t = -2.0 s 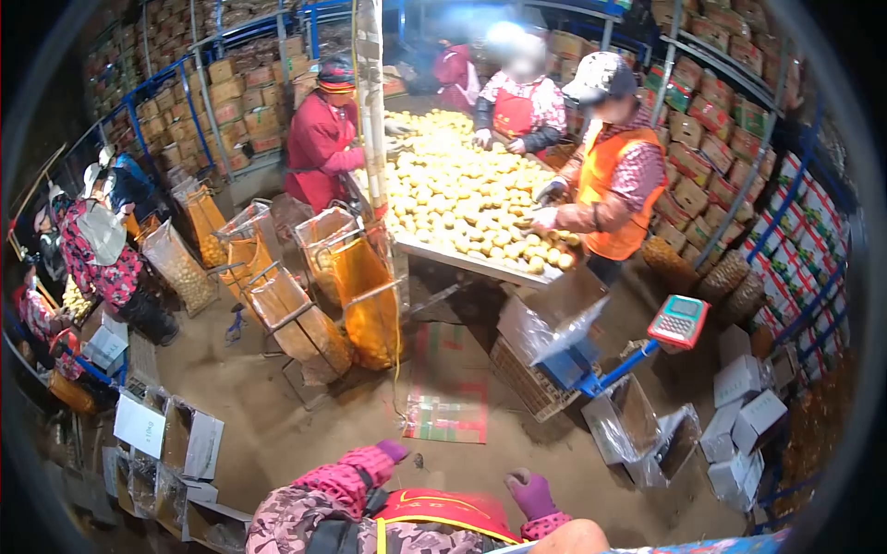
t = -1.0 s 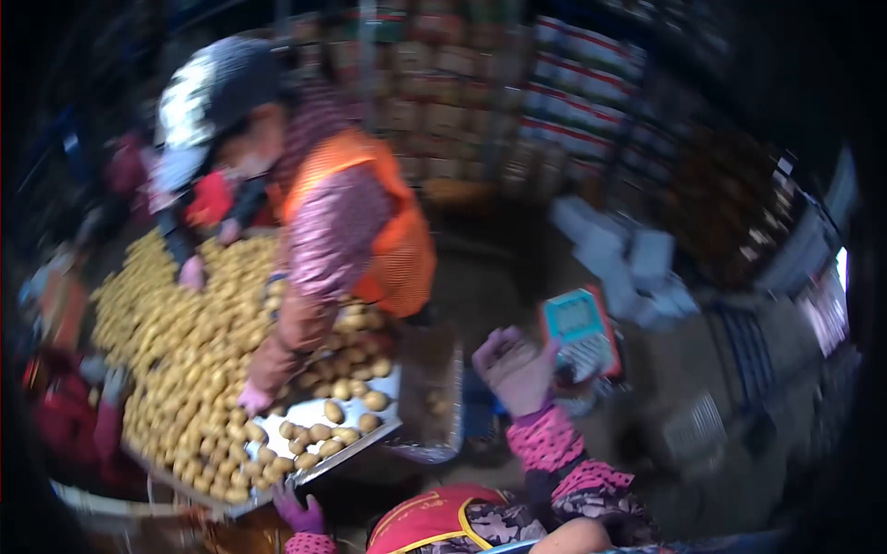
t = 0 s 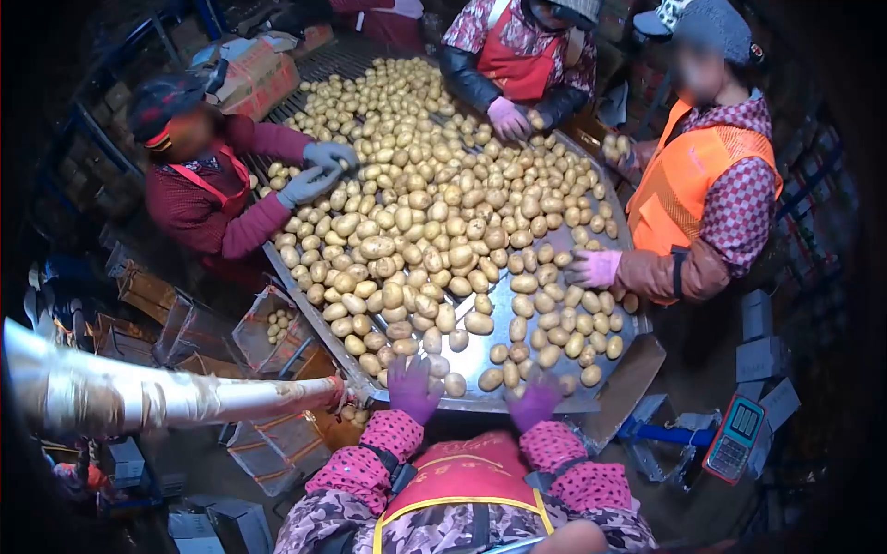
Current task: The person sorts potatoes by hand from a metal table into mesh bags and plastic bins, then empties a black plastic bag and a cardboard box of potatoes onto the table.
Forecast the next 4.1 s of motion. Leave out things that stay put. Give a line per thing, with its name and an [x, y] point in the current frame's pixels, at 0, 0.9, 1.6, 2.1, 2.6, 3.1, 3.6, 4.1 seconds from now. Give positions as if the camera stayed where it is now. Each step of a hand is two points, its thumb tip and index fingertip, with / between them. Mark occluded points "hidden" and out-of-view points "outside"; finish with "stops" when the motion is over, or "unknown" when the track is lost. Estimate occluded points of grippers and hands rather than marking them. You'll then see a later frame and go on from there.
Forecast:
left hand: [440, 386]/[428, 360] [459, 371]/[450, 347] [454, 292]/[444, 271] [454, 334]/[450, 306] [455, 332]/[450, 302] [455, 329]/[454, 301] [395, 122]/[308, 79] [490, 189]/[428, 116]
right hand: [510, 393]/[534, 367] [470, 288]/[464, 266] [625, 276]/[597, 270] [460, 310]/[460, 279] [497, 280]/[503, 252] [481, 356]/[481, 329] [557, 317]/[542, 306] [479, 349]/[480, 323]

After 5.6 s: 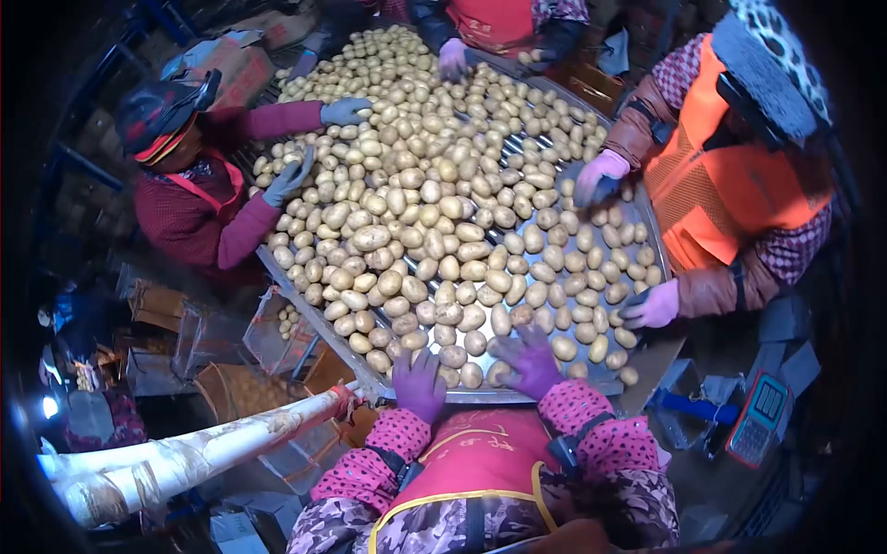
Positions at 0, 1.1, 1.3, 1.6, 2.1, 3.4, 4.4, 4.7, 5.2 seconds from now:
large oval yellow potato: hidden hidden hidden hidden [469, 223] [450, 254] [453, 267] [458, 252] [442, 275]
small yellow potato: hidden hidden hidden hidden hidden hidden hidden [499, 221] [484, 293]
left hand: [440, 379]/[435, 355] [509, 306]/[502, 275] [507, 319]/[495, 286] [508, 320]/[495, 286] [468, 271]/[466, 268] [461, 254]/[457, 244] [432, 263]/[460, 262] [459, 253]/[464, 252] [448, 272]/[453, 268]
right hand: [500, 376]/[498, 350] [528, 273]/[523, 252] [524, 236]/[525, 229] [513, 220]/[520, 200] [462, 229]/[459, 211] [484, 156]/[483, 149] [492, 252]/[489, 248] [496, 222]/[495, 219] [502, 227]/[498, 226]

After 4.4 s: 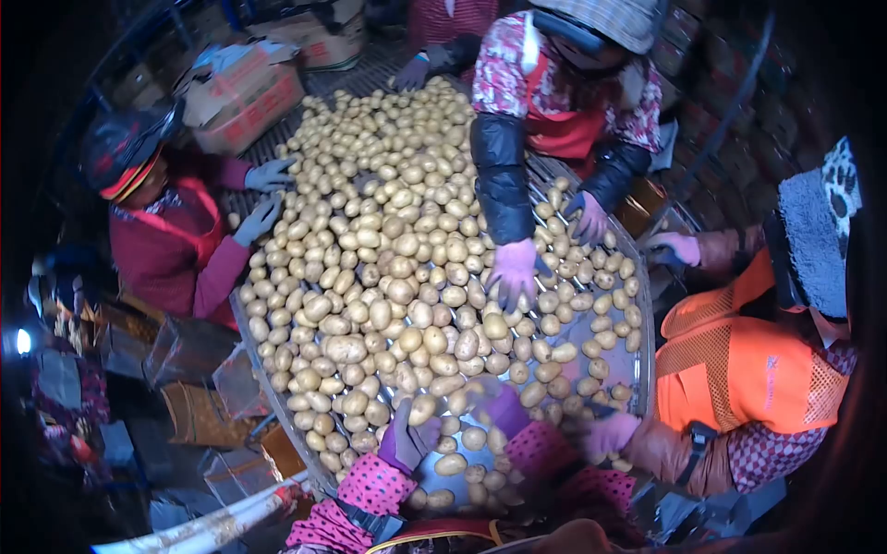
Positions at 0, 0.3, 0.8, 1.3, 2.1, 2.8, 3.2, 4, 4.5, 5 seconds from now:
large oval yellow potato: [421, 409] [431, 395] [400, 440] [303, 531] [211, 507] hidden hidden hidden hidden hidden
small yellow potato: hidden [487, 362] [446, 440] [401, 516] [387, 518] [394, 511] [358, 512] [372, 492] [392, 480] [371, 488]
oval yellow potato: hidden hidden hidden hidden hidden hidden hidden [400, 501] [407, 498] [374, 505]
left hand: [401, 399]/[430, 405] [430, 400]/[438, 393] [406, 442]/[414, 434] [306, 531]/[312, 529] [218, 514]/[211, 498] [229, 477]/[234, 473] [332, 507]/[363, 508] [365, 468]/[393, 485] [380, 463]/[418, 476] [360, 472]/[396, 484]
right hand: [468, 398]/[467, 388] [482, 364]/[484, 356] [487, 370]/[484, 364] [387, 493]/[384, 499] [370, 500]/[371, 502] [378, 492]/[382, 490] [360, 521]/[362, 503] [400, 442]/[387, 415] [521, 350]/[535, 327] [432, 519]/[433, 500]

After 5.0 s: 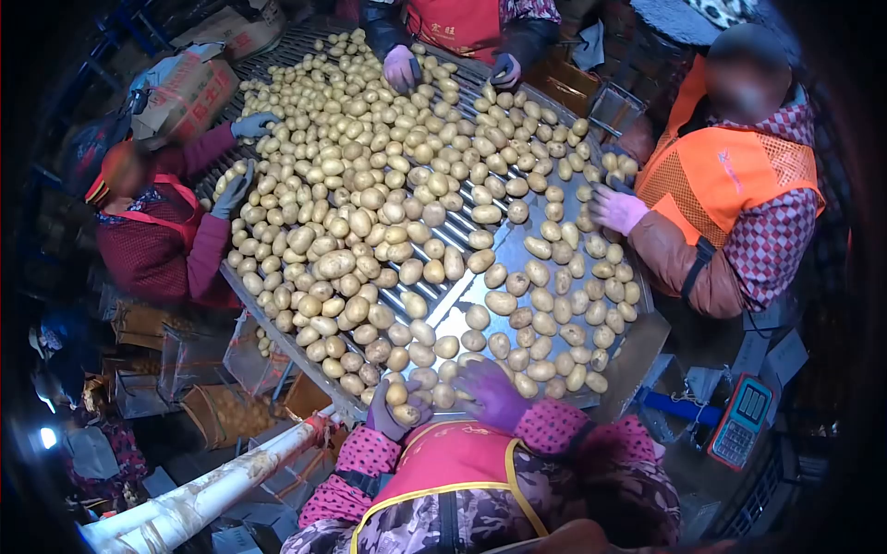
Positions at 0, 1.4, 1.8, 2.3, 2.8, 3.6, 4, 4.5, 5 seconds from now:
small yellow potato: [396, 395] [425, 406] [439, 381] [410, 407] [374, 429] [384, 438] [379, 450] [376, 439] [384, 404]
oval yellow potato: [405, 413] [423, 426] [446, 401] [432, 420] [400, 439] [403, 454] [399, 467] [401, 452] [409, 409]
round yellow potato: hidden hidden [451, 373] [430, 398] [393, 414] [406, 431] [400, 444] [396, 428] [398, 385]
left hand: [381, 380]/[419, 383] [419, 400]/[434, 389] [423, 376]/[445, 365] [397, 385]/[435, 380] [346, 407]/[388, 387] [366, 413]/[411, 408] [357, 428]/[402, 421] [358, 421]/[398, 410] [385, 393]/[403, 377]
right hand: [464, 403]/[458, 380] [519, 326]/[528, 319] [466, 370]/[470, 353] [476, 384]/[475, 365] [409, 403]/[394, 385] [508, 372]/[512, 342] [406, 410]/[397, 389] [422, 358]/[418, 331] [489, 388]/[489, 362]

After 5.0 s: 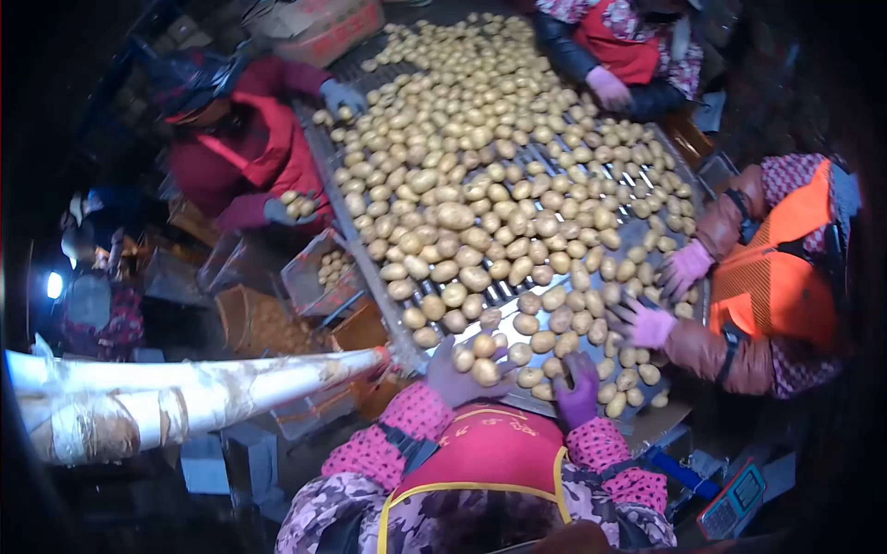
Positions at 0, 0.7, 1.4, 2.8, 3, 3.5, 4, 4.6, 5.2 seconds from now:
small yellow potato: [463, 359] [437, 381] [453, 372] [486, 334] [485, 329] [477, 310] [463, 338] hidden hidden
oval yellow potato: [485, 371] [462, 387] [476, 375] [507, 336] [508, 331] [503, 313] [487, 343] hidden hidden
round yellow potato: [484, 345] [454, 366] [468, 349] [498, 313] [497, 308] [486, 288] [473, 313] hidden hidden
round yellow potato: hidden hidden hidden hidden [585, 268] [511, 288] [499, 316] hidden hidden
oblong yellow potato: hidden hidden hidden hidden hidden [551, 255] [547, 308] [498, 348] [460, 396]
left hand: [471, 348]/[490, 340] [435, 361]/[463, 348] [460, 349]/[482, 336] [491, 315]/[511, 313] [503, 310]/[516, 303] [481, 285]/[500, 274] [475, 320]/[491, 307] [315, 334]/[325, 324] [469, 421]/[461, 373]
right hand: [555, 380]/[563, 356] [466, 318]/[463, 301] [524, 293]/[528, 260] [598, 269]/[598, 247] [574, 272]/[575, 257] [547, 260]/[550, 238] [544, 298]/[536, 289] [495, 360]/[496, 325] [444, 410]/[455, 385]

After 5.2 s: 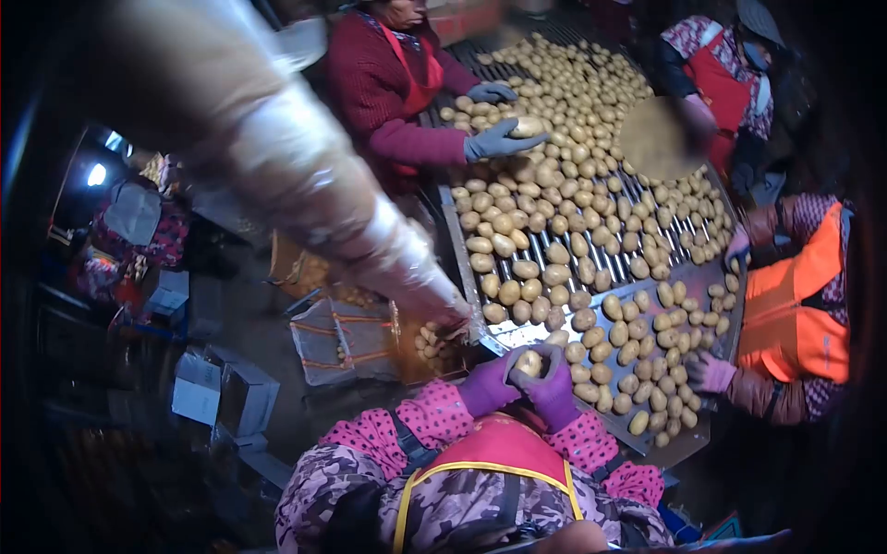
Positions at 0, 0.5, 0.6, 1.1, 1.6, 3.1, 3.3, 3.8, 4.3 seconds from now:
oblong yellow potato: [528, 366] [455, 384] [430, 385] [330, 349] [267, 279] hidden hidden hidden hidden
left hand: [528, 393]/[532, 345] [459, 401]/[459, 368] [435, 396]/[436, 374] [340, 360]/[341, 350] [309, 306]/[315, 299] [594, 364]/[605, 347] [602, 350]/[609, 335] [601, 322]/[603, 286] [618, 385]/[635, 363]
right hand: [512, 375]/[528, 354] [508, 352]/[508, 347] [508, 355]/[512, 341] [512, 372]/[517, 351] [514, 374]/[517, 350] [603, 355]/[612, 334] [639, 346]/[647, 325] [600, 379]/[610, 358] [643, 403]/[667, 386]

